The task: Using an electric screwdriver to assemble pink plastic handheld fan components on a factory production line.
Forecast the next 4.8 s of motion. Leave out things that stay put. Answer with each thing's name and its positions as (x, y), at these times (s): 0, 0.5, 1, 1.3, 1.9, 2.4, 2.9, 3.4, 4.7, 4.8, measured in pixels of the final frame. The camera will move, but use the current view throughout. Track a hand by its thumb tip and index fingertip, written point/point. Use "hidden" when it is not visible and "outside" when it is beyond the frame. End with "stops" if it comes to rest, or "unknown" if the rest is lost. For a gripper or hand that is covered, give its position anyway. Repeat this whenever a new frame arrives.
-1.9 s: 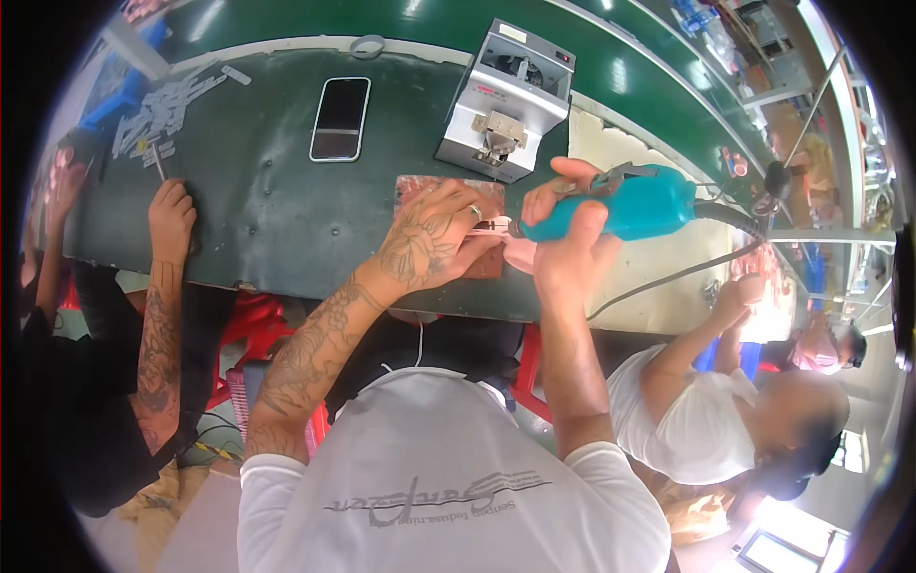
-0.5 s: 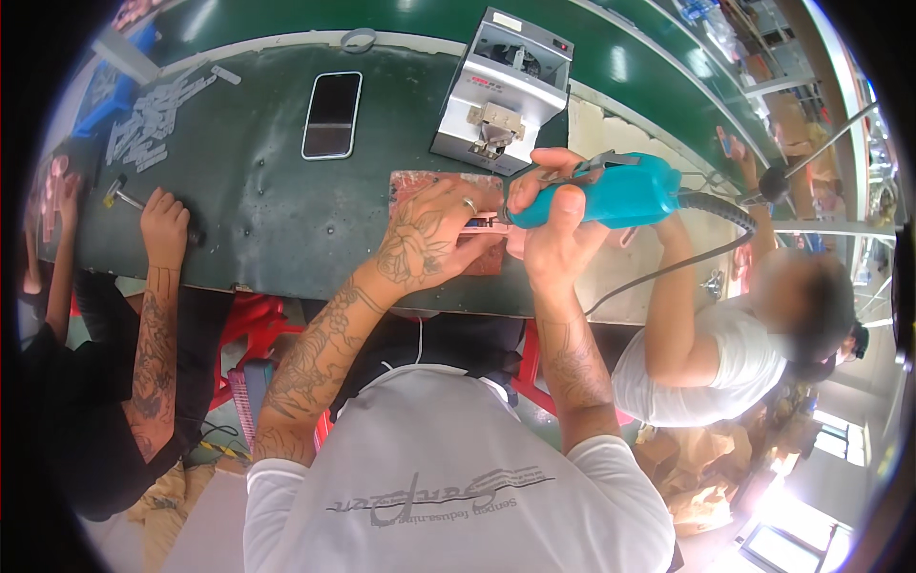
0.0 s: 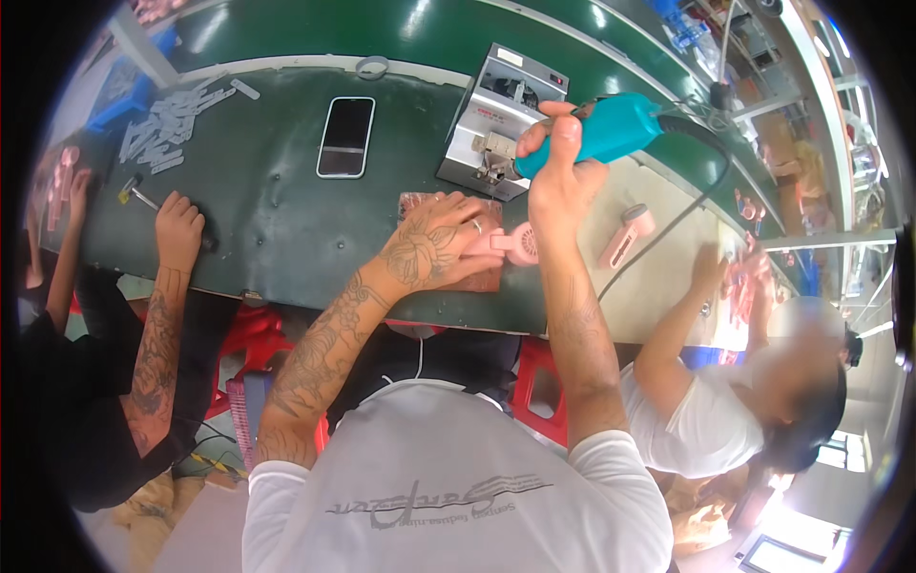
teal electric screwdriver: (595, 135) (557, 114) (589, 170) (576, 175) (582, 144) (566, 134) (586, 195) (582, 193) (600, 354) (605, 361)
pink handheld fan: (501, 244) (492, 233) (493, 233) (492, 233) (490, 228) (487, 230) (488, 231) (493, 224) (136, 227) (136, 227)
left hand: (491, 258)/(483, 225) (488, 253)/(477, 213) (489, 254)/(478, 213) (489, 255)/(477, 216) (490, 247)/(484, 210) (480, 235)/(486, 211) (478, 237)/(480, 217) (480, 232)/(485, 210) (628, 247)/(609, 225) (617, 238)/(603, 223)
right hand: (563, 114)/(541, 116) (521, 104)/(513, 111) (548, 159)/(534, 157) (538, 165)/(527, 167) (537, 129)/(525, 131) (535, 122)/(522, 128) (549, 187)/(533, 183) (538, 190)/(529, 191) (576, 372)/(550, 328) (583, 379)/(556, 335)

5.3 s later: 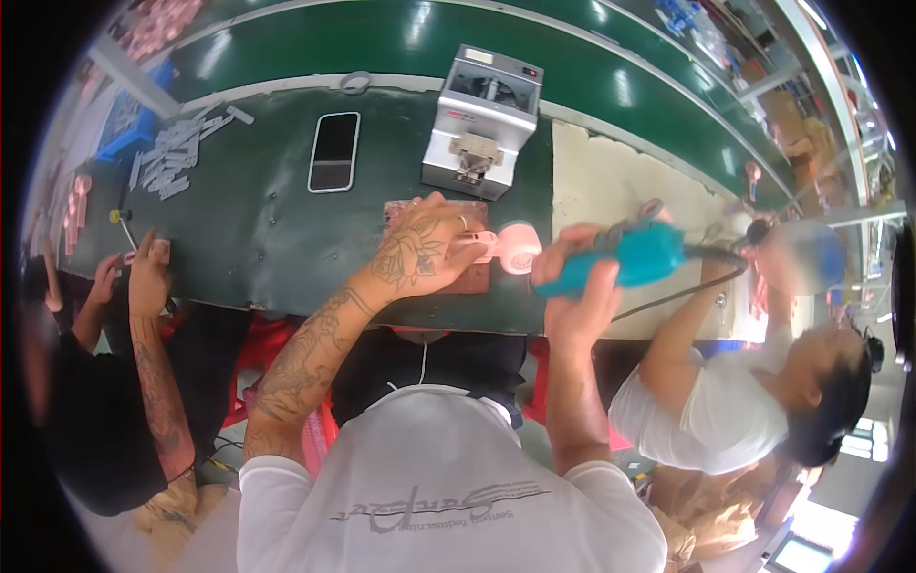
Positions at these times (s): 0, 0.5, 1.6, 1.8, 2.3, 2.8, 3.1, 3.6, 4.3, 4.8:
teal electric screwdriver: (618, 261) (525, 111) (544, 161) (539, 157) (528, 119) (566, 179) (558, 187) (557, 191) (594, 301) (599, 343)
pink handheld fan: (498, 248) (468, 236) (467, 229) (466, 229) (466, 233) (469, 230) (463, 231) (459, 228) (214, 161) (221, 172)
left hand: (484, 251)/(482, 232) (480, 250)/(472, 215) (476, 247)/(463, 218) (475, 246)/(460, 214) (471, 243)/(474, 210) (465, 244)/(471, 212) (465, 244)/(464, 219) (464, 244)/(471, 213) (252, 181)/(241, 160) (632, 232)/(609, 204)
right hand: (610, 265)/(563, 228) (487, 105)/(483, 110) (500, 161)/(501, 169) (496, 155)/(494, 163) (486, 112)/(485, 115) (525, 171)/(513, 166) (519, 182)/(508, 182) (514, 189)/(506, 194) (565, 312)/(540, 282) (564, 358)/(546, 319)

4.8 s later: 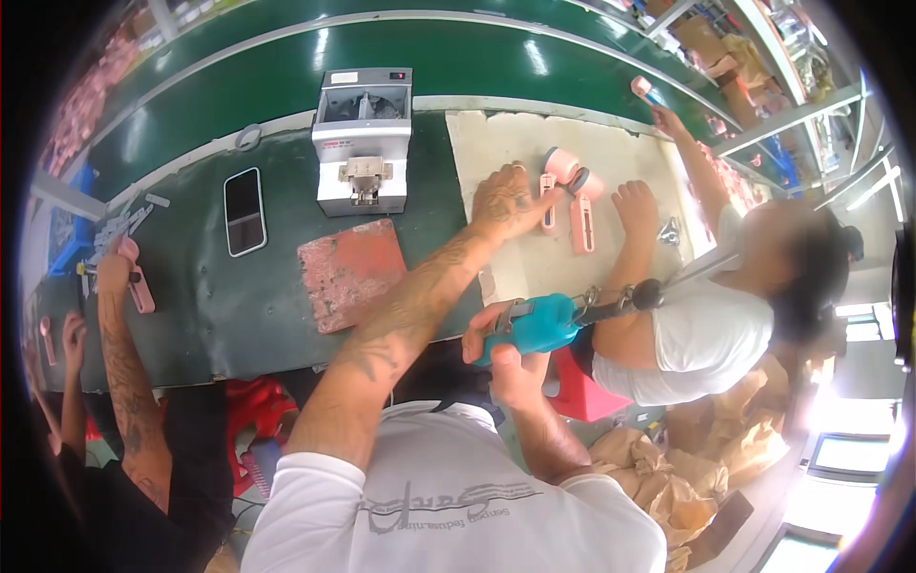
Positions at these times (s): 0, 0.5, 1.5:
teal electric screwdriver: (532, 327) (547, 292) (386, 120)
pink handheld fan: (552, 183) (508, 215) (391, 254)
left hand: (554, 199)/(525, 177) (502, 228)/(488, 216) (399, 269)/(383, 232)
right hand: (495, 354)/(475, 317) (514, 308)/(501, 280) (344, 135)/(350, 138)

